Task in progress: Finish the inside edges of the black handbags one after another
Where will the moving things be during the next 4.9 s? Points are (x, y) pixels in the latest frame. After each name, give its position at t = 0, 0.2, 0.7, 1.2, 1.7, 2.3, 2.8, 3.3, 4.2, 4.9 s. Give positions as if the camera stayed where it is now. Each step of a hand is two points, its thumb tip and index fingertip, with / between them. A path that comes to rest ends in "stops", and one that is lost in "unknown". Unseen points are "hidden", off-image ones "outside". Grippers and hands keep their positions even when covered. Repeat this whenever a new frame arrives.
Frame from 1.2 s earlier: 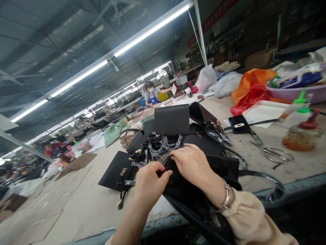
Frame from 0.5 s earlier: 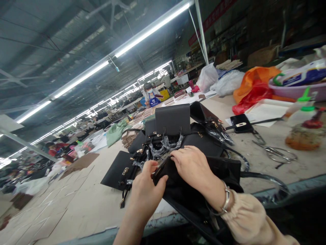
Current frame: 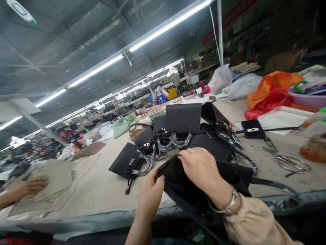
black handbag: (196, 196) (195, 200) (198, 205) (182, 223) (172, 231) (154, 240) (156, 237) (162, 236) (165, 236) (166, 231)
left hand: (163, 175)/(166, 167) (162, 173)/(167, 174) (158, 180)/(159, 186) (154, 185)/(152, 180) (151, 184)/(150, 184) (139, 188)/(142, 185) (139, 190)/(144, 187) (145, 191)/(151, 182) (142, 182)/(144, 190) (146, 181)/(146, 175)
right hand: (181, 156)/(182, 160) (181, 156)/(184, 160) (178, 163)/(184, 164) (178, 172)/(184, 177) (170, 178)/(178, 182) (142, 188)/(141, 188) (151, 187)/(140, 183) (158, 186)/(140, 164) unknown

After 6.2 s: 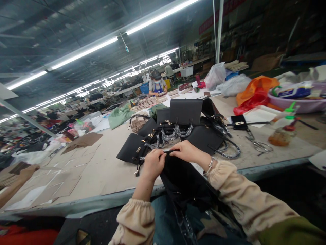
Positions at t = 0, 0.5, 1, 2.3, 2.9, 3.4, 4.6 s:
black handbag: (184, 186) (188, 183) (190, 183) (184, 187) (180, 189) (178, 188) (176, 189)
left hand: (164, 154)/(166, 155) (164, 152)/(164, 154) (163, 151)/(163, 154) (159, 155)/(159, 155) (155, 158)/(153, 160) stops
right hand: (171, 154)/(169, 153) (171, 150)/(169, 152) (170, 150)/(171, 152) (165, 153)/(166, 153) stops

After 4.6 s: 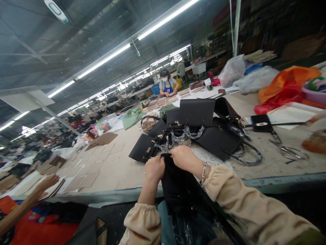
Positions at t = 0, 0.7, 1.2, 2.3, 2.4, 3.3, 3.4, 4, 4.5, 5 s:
left hand: (162, 157)/(161, 163) (162, 156)/(161, 161) (164, 155)/(162, 160) (165, 154)/(166, 156) (166, 154)/(166, 156) (165, 153)/(165, 150) stops

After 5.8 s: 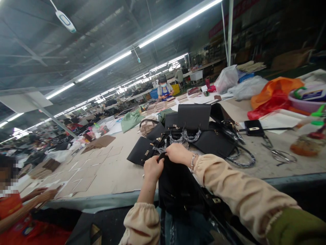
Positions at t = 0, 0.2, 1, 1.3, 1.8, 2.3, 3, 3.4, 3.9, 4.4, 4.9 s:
black handbag: (182, 191) (182, 190) (181, 189) (178, 189) (177, 189) (178, 188) (177, 187) (179, 187) (179, 189) (179, 191) (184, 184)
right hand: (166, 155)/(169, 155) (166, 155)/(169, 155) (166, 155)/(168, 155) (165, 155)/(168, 155) (165, 155)/(166, 156) (165, 154)/(166, 155) (165, 154)/(165, 154) (178, 163)/(176, 149) (205, 217)/(199, 181) (194, 222)/(188, 181) (208, 191)/(192, 166)

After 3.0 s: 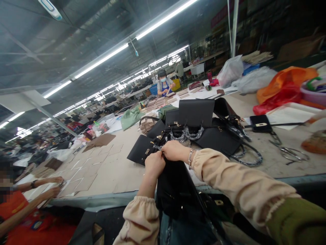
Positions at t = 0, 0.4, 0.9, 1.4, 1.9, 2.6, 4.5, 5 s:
black handbag: (178, 189) (180, 189) (181, 192) (181, 194) (186, 186) (189, 181) hidden (175, 208)
right hand: (165, 153)/(165, 154) (179, 164)/(177, 149) (211, 226)/(202, 184) (198, 228)/(190, 184) (212, 195)/(195, 168) (213, 190)/(196, 169) (212, 209)/(196, 174) (196, 192)/(196, 197)

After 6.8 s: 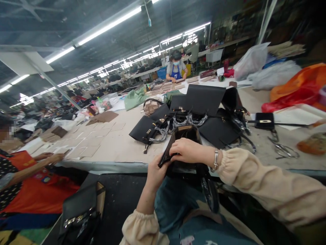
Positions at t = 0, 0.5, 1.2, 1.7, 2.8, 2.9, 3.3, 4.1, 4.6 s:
black handbag: (183, 155) (184, 155) (188, 156) (188, 146) (181, 129) (181, 127) (183, 126) stops
left hand: (170, 161)/(169, 152) (167, 159)/(166, 152) (171, 155)/(169, 148) (169, 151)/(169, 139) (164, 132)/(163, 130) (164, 131)/(163, 128) (164, 129)/(165, 126) (166, 128)/(169, 127) (166, 130)/(163, 123)
right hand: (172, 159)/(172, 157) (169, 152)/(173, 152) (176, 151)/(179, 150) (184, 146)/(186, 147) (174, 131)/(168, 124) (173, 129)/(168, 122) (174, 130)/(171, 132) (173, 126)/(168, 125) (175, 126)/(172, 128)

